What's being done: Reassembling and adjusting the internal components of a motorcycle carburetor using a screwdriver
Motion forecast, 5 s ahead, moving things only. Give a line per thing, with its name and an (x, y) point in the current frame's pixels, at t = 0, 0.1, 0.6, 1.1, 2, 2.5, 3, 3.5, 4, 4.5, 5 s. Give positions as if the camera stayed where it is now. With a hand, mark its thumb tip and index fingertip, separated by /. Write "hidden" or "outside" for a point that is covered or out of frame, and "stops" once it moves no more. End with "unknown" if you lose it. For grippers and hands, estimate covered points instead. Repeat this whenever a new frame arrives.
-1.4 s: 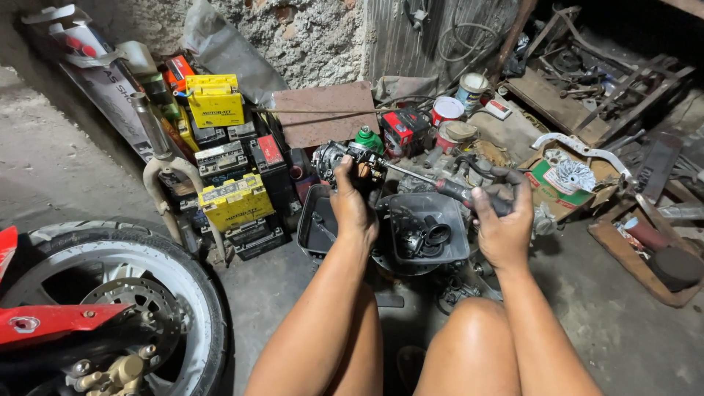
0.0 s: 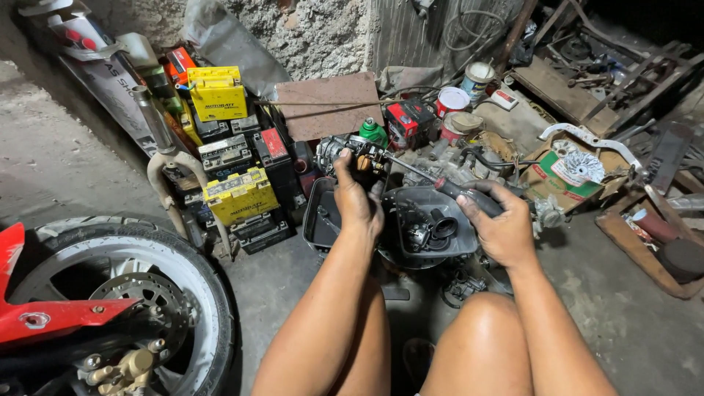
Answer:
metal carburetor: (353, 158) (354, 159) (358, 163) (357, 162) (371, 165) (374, 169) (379, 165) (375, 163) (378, 165) stops
red and black screwdriver: (444, 186) (444, 185) (445, 185) (445, 185) (454, 164) (424, 153) (423, 153) (414, 155) (422, 156) (426, 161) (423, 162)
amber carburetor float: (364, 163) (364, 163) (364, 164) (363, 163) (377, 167) (380, 171) (385, 167) (380, 165) (383, 167) stops
left hand: (347, 149)/(357, 158) (348, 148)/(359, 156) (345, 147)/(364, 154) (344, 149)/(364, 156) (362, 149)/(375, 159) (367, 152)/(380, 164) (374, 147)/(387, 162) (369, 145)/(383, 160) (370, 146)/(384, 159) (373, 151)/(387, 164) (371, 152)/(383, 163)
right hand: (460, 194)/(467, 185) (462, 192)/(467, 185) (463, 191)/(466, 184) (464, 191)/(467, 185) (431, 161)/(434, 171) (400, 159)/(407, 170) (405, 161)/(408, 169) (404, 169)/(409, 172) (402, 161)/(409, 168) (407, 168)/(415, 169) (408, 164)/(414, 170)

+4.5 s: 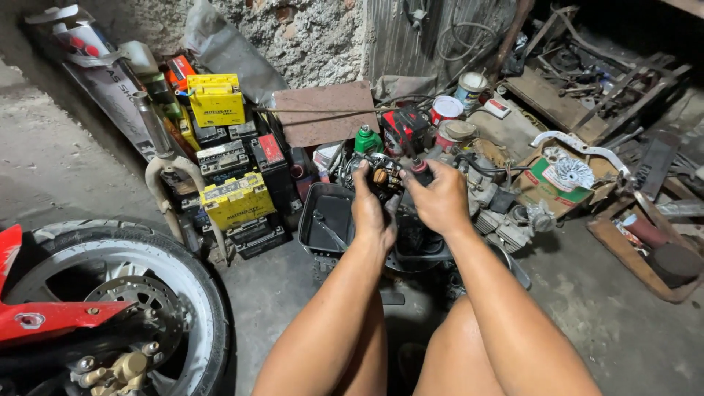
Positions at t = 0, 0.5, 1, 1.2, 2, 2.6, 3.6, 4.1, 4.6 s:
red and black screwdriver: (419, 167) (417, 168) (410, 166) (406, 169) (415, 171) (417, 170) (433, 185) (437, 171) (441, 172)
right hand: (401, 174)/(409, 175) (401, 170)/(407, 175) (392, 171)/(399, 172) (397, 173)/(398, 163) (406, 177)/(408, 169) (402, 175)/(408, 169) (425, 199)/(429, 197) (416, 176)/(420, 176) (408, 176)/(420, 182)

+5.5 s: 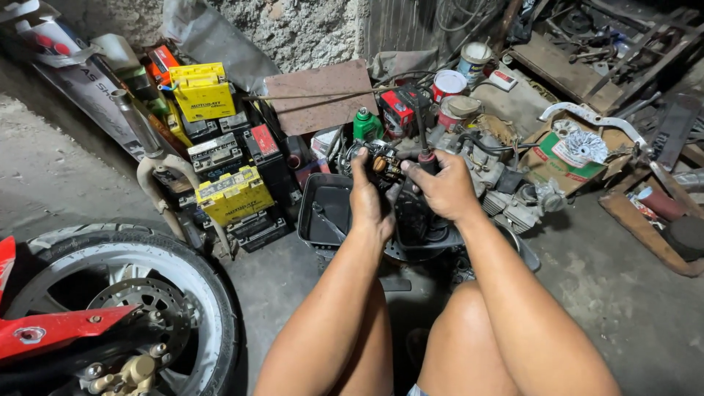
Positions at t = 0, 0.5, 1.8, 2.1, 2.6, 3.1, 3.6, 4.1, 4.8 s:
red and black screwdriver: (426, 156) (422, 153) (417, 160) (410, 160) (405, 157) (409, 153) (412, 151) (429, 149) (424, 175)
amber carburetor float: (380, 164) (385, 164) hidden hidden hidden (391, 167) (391, 167) (410, 169) hidden
left hand: (367, 143)/(381, 152) (375, 144)/(388, 153) (380, 148)/(385, 167) (381, 147)/(368, 173) (379, 146)/(352, 177) (375, 155)/(361, 182) (370, 150)/(367, 176) (366, 147)/(377, 173) (360, 143)/(384, 162)
right hand: (399, 160)/(405, 165) (397, 164)/(407, 166) (386, 167)/(401, 164) (381, 162)/(398, 162) (387, 150)/(396, 161) (393, 155)/(398, 160) (397, 155)/(402, 160) (413, 151)/(417, 159) (418, 190)/(422, 177)

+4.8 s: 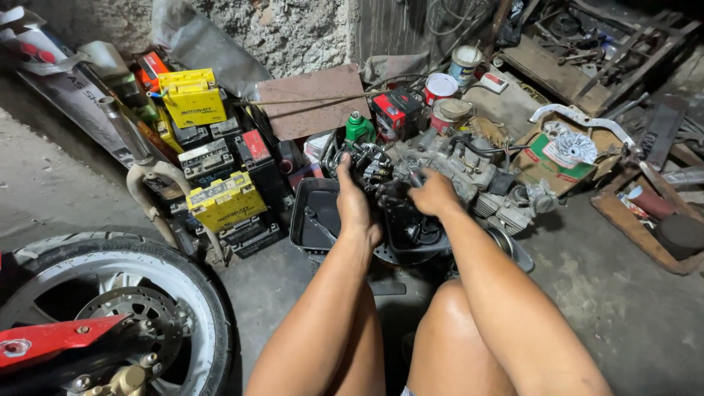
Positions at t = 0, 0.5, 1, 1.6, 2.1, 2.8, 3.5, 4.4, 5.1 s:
metal carburetor: (364, 165) (360, 164) (360, 165) (357, 165) (343, 164) (333, 160) (331, 161) (336, 165) (344, 158)
red and black screwdriver: (417, 177) (415, 180) (415, 166) (411, 170) (405, 171) (378, 177) (392, 170) (389, 181) (418, 174)
left hand: (350, 146)/(375, 165) (342, 146)/(370, 162) (332, 151)/(369, 158) (331, 155)/(372, 153) (324, 161)/(341, 180) (316, 156)/(337, 176) (316, 155)/(328, 178) (322, 160)/(338, 186) (325, 142)/(327, 157)
right hand: (411, 193)/(415, 180) (410, 199)/(411, 183) (406, 172)/(409, 169) (409, 158)/(421, 147) (432, 144)/(422, 155) (415, 169)/(433, 137) (442, 147)/(433, 156) (392, 184)/(392, 180) (422, 158)/(413, 149)

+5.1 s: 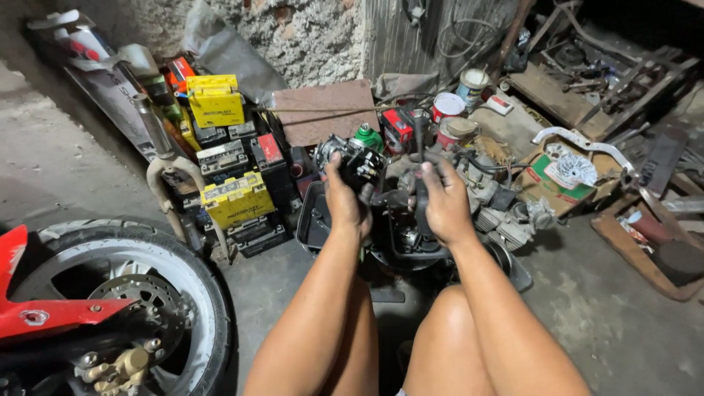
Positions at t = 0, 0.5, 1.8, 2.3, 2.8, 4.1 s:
metal carburetor: (352, 163) (352, 160) (345, 160) (346, 160) (346, 159) (376, 155)
red and black screwdriver: (421, 181) (405, 190) (413, 191) (415, 194) (417, 192) (413, 182)
left hand: (336, 145)/(336, 161) (344, 153)/(341, 156) (335, 147)/(335, 160) (335, 146)/(335, 161) (329, 147)/(333, 165) (348, 139)/(387, 154)
right hand: (426, 167)/(418, 158) (414, 199)/(404, 188) (416, 201)/(411, 186) (412, 201)/(408, 187) (412, 197)/(406, 185) (430, 150)/(424, 152)

